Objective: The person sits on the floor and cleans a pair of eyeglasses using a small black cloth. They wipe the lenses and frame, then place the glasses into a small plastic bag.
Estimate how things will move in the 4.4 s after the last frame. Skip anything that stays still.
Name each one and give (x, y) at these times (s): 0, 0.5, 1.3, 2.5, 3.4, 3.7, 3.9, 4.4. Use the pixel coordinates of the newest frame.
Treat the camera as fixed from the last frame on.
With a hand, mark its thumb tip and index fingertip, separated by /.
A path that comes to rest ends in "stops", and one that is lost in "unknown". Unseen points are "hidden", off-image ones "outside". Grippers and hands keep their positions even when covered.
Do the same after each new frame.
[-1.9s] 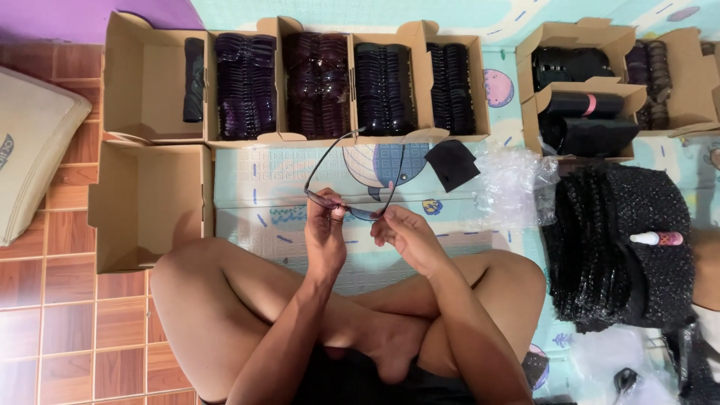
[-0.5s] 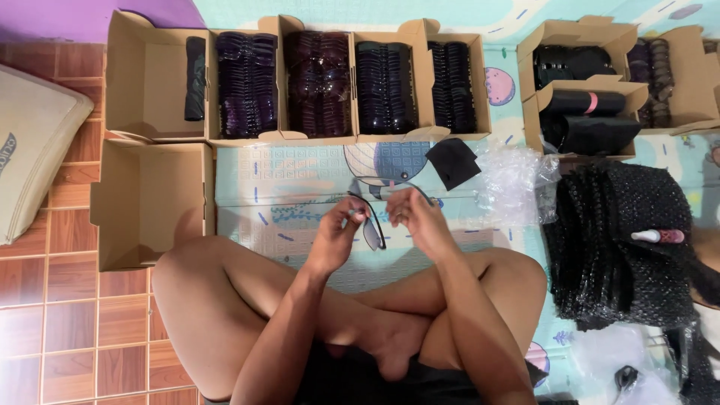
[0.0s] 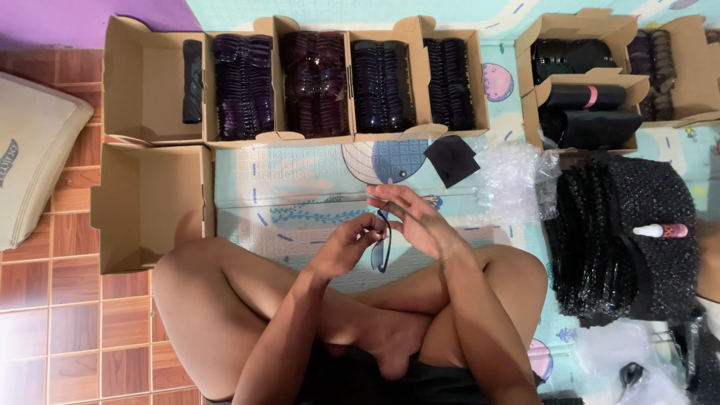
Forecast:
dark-framed eyeglasses: (381, 236) (389, 246) (366, 207) (373, 192) (373, 192) (370, 192) (352, 188) (358, 196)
left hand: (380, 233)/(382, 236) (387, 241)/(391, 247) (367, 210)/(365, 210) (334, 191)/(346, 182) (330, 193)/(344, 184) (363, 203)/(367, 198) (349, 195)/(353, 200) (353, 199)/(355, 202)
right hand: (416, 212)/(378, 187) (404, 231)/(381, 213) (387, 199)/(377, 198) (419, 189)/(405, 185) (422, 195)/(415, 195) (410, 191)/(402, 194) (398, 190)/(389, 193) (514, 169)/(518, 164)

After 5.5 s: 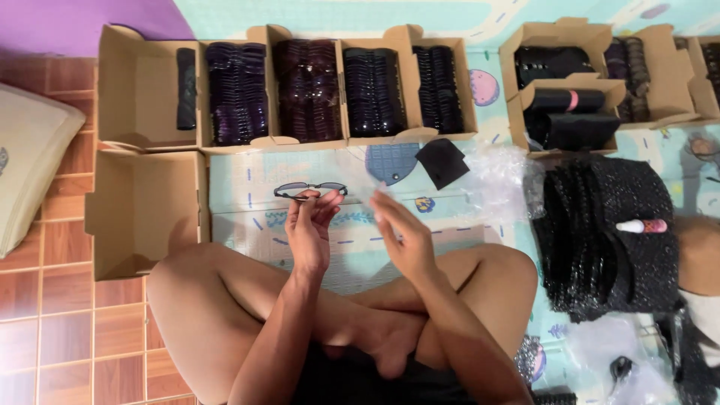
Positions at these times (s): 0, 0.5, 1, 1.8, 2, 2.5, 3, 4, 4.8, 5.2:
dark-framed eyeglasses: (311, 190) (291, 192) (357, 195) (319, 190) (338, 191) (325, 193) (343, 199) (367, 197) (361, 196) (359, 192)
small clear plastic bag: (356, 183) (337, 198) (374, 194) (384, 174) (369, 192) (373, 192) (364, 196) (375, 222) (364, 210) (354, 203)
left hand: (312, 199)/(316, 195) (320, 191)/(307, 188) (374, 225)/(361, 208) (325, 196)/(334, 196) (371, 210)/(351, 202) (347, 205)/(340, 204) (365, 206)/(351, 200) (379, 235)/(370, 193) (362, 215)/(362, 196) (360, 208)/(361, 192)
right hand: (380, 219)/(369, 200) (371, 225)/(357, 216) (370, 216)/(368, 200) (396, 193)/(401, 191) (369, 208)/(373, 204) (372, 211)/(369, 207) (376, 204)/(361, 192) (378, 227)/(373, 226) (392, 195)/(378, 200) (397, 198)/(368, 211)

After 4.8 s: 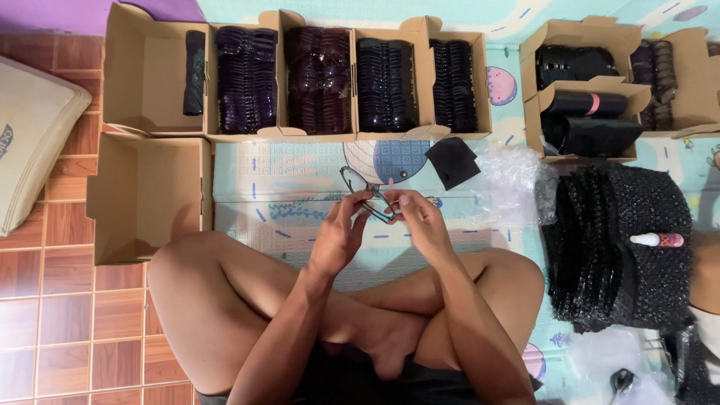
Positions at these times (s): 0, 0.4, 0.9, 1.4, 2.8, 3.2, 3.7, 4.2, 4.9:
dark-framed eyeglasses: (369, 195) (367, 191) (398, 180) (402, 191) (375, 211) (361, 202) (335, 201) (337, 191) (331, 200)
small clear plastic bag: (371, 209) (361, 202) (349, 186) (335, 185) (312, 187) (345, 186) (325, 179) (337, 182) (331, 199)
left hand: (369, 214)/(369, 195) (367, 207)/(369, 191) (373, 216)/(361, 187) (360, 204)/(362, 203) (337, 202)/(337, 194) (369, 210)/(375, 212) (337, 187)/(343, 176) (367, 202)/(367, 197) (369, 205)/(366, 189)
right hand: (401, 196)/(386, 200) (405, 199)/(375, 210) (412, 203)/(410, 188) (436, 183)/(424, 190) (397, 209)/(393, 215) (388, 211)/(382, 211) (366, 228)/(359, 213) (360, 226)/(363, 225) (371, 216)/(367, 209)

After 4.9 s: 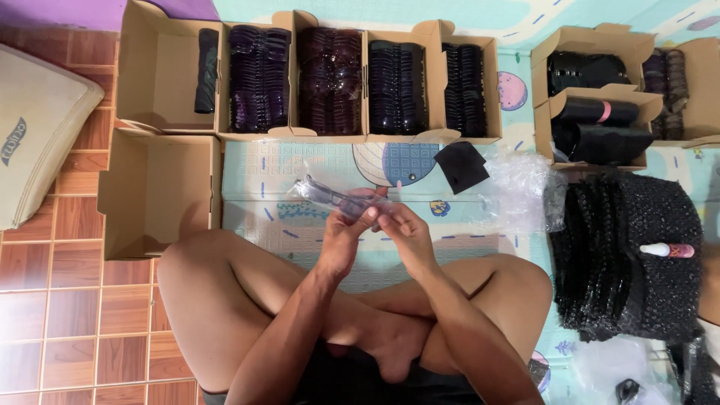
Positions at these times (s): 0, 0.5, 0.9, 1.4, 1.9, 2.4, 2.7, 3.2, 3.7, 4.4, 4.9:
dark-framed eyeglasses: (341, 201) (407, 191) (391, 229) (389, 228) (387, 240) (391, 241) (383, 238) (386, 245) (386, 232) (400, 238) (397, 242)
small clear plastic bag: (341, 200) (407, 189) (394, 221) (389, 222) (387, 233) (391, 234) (383, 232) (386, 238) (386, 229) (399, 234) (398, 236)
left hand: (380, 207)/(377, 191) (373, 207)/(352, 183) (386, 214)/(389, 212) (386, 212)/(385, 213) (383, 211)/(381, 209) (391, 218)/(389, 211) (389, 216)/(388, 212) (388, 218)/(386, 218) (393, 218)/(390, 214) (381, 216)/(380, 213) (387, 220)/(388, 216)
right hand: (380, 218)/(376, 211) (421, 200)/(419, 199) (405, 208)/(410, 198) (395, 208)/(392, 198) (392, 214)/(390, 208) (398, 216)/(396, 210) (400, 215)/(399, 211) (403, 216)/(402, 214) (393, 221)/(396, 211) (409, 213)/(406, 214) (405, 217)/(402, 219)

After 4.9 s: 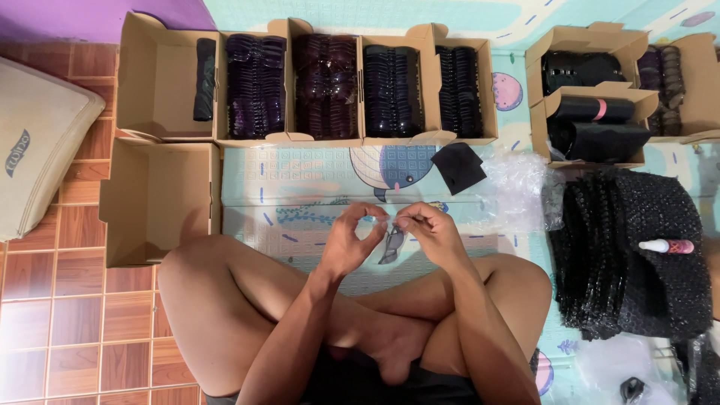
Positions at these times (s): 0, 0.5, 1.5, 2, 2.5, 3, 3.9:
dark-framed eyeglasses: (391, 243) (386, 242) (393, 188) (381, 184) (379, 184) (386, 184) (427, 201)
small clear plastic bag: (391, 237) (386, 236) (390, 191) (378, 187) (377, 186) (382, 186) (423, 202)
left hand: (383, 223)/(384, 218) (400, 229)/(388, 212) (352, 187)/(350, 187) (345, 185)/(342, 183) (342, 192)/(344, 175) (328, 182)/(329, 165) (539, 263)/(547, 260)
right hand: (400, 219)/(398, 221) (396, 221)/(394, 218) (417, 197)/(423, 180) (400, 196)/(415, 177) (397, 192)/(410, 171) (407, 189)/(420, 173) (658, 309)/(669, 299)

